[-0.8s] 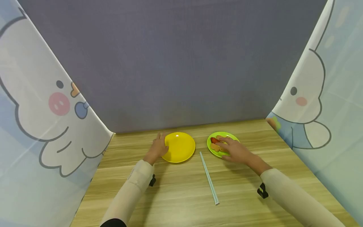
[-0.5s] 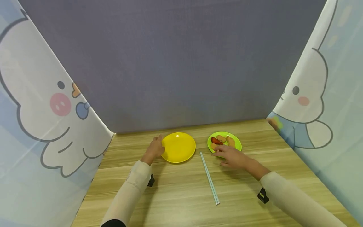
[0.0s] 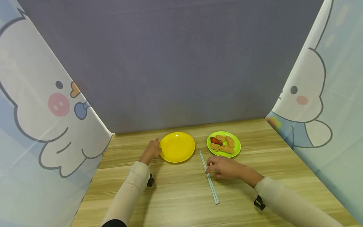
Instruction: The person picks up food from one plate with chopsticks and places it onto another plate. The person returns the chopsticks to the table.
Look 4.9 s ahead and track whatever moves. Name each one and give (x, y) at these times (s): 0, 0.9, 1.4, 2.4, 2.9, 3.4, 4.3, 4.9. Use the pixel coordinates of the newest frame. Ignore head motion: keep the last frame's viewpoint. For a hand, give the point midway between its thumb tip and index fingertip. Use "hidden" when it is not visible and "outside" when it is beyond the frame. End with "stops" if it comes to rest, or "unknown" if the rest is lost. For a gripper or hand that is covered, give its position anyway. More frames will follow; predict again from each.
pale blue chopsticks: (209, 178) (208, 177) (208, 178) (209, 178) (206, 172) (204, 164) (207, 155) (210, 156)
right hand: (211, 179) (210, 190) (211, 191) (210, 193) (207, 184) (204, 166) (206, 158) (207, 163)

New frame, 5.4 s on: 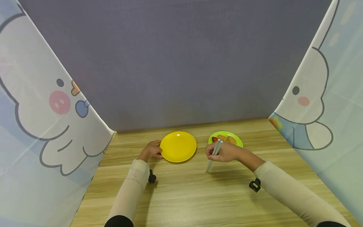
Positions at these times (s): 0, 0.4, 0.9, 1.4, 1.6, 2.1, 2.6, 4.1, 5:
pale blue chopsticks: (214, 156) (221, 147) (229, 140) (235, 136) (235, 136) (234, 137) (233, 138) (223, 134) (205, 138)
toy chicken nugget: (216, 147) (216, 147) (216, 147) (216, 147) (216, 147) (216, 147) (216, 146) (203, 140) (187, 145)
right hand: (210, 161) (215, 151) (223, 139) (231, 131) (232, 132) (231, 133) (232, 134) (221, 128) (201, 133)

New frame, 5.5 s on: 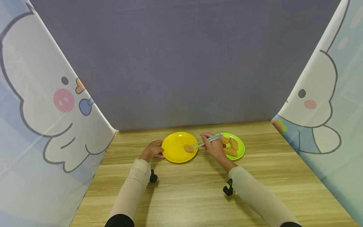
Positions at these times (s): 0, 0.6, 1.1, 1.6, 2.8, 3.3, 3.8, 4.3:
pale blue chopsticks: (205, 141) (207, 141) (213, 137) (223, 136) (239, 138) stops
right hand: (201, 137) (203, 136) (210, 132) (220, 130) (239, 132) stops

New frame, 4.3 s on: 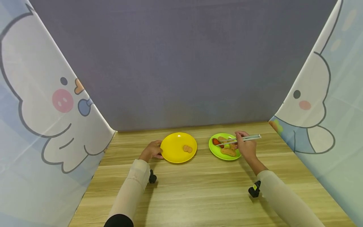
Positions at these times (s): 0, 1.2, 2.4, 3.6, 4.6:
pale blue chopsticks: (238, 140) (239, 138) (218, 136) (206, 139) (206, 139)
red toy drumstick: (218, 143) (214, 140) (195, 138) (187, 141) (187, 141)
right hand: (238, 134) (239, 133) (217, 129) (205, 133) (204, 133)

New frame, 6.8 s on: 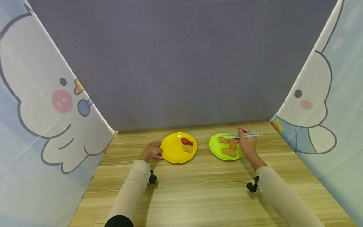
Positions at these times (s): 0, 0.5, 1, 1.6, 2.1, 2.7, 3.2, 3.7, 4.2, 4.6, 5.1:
pale blue chopsticks: (241, 136) (244, 137) (243, 137) (243, 137) (242, 135) (234, 135) (225, 136) (217, 138) (209, 140) (203, 143) (201, 146)
toy chicken nugget: (223, 140) (223, 140) (223, 139) (222, 139) (221, 138) (213, 138) (204, 140) (196, 143) (188, 147) (183, 151) (182, 154)
right hand: (241, 130) (243, 130) (242, 130) (243, 130) (242, 129) (233, 129) (224, 130) (216, 132) (207, 135) (201, 138) (198, 140)

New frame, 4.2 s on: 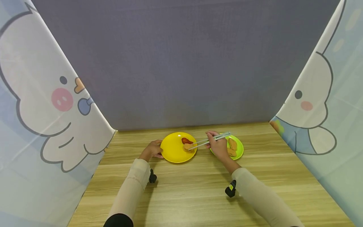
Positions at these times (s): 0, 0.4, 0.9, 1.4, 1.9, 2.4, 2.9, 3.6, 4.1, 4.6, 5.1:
pale blue chopsticks: (209, 140) (203, 143) (201, 146) (201, 147) (201, 147) (204, 145) (210, 143) (224, 140) (236, 140) (245, 141) (252, 141)
toy chicken nugget: (188, 146) (183, 150) (182, 153) stops
right hand: (207, 135) (201, 138) (199, 140) (198, 141) (198, 141) (201, 139) (208, 137) (223, 134) (236, 134) (243, 135) (250, 135)

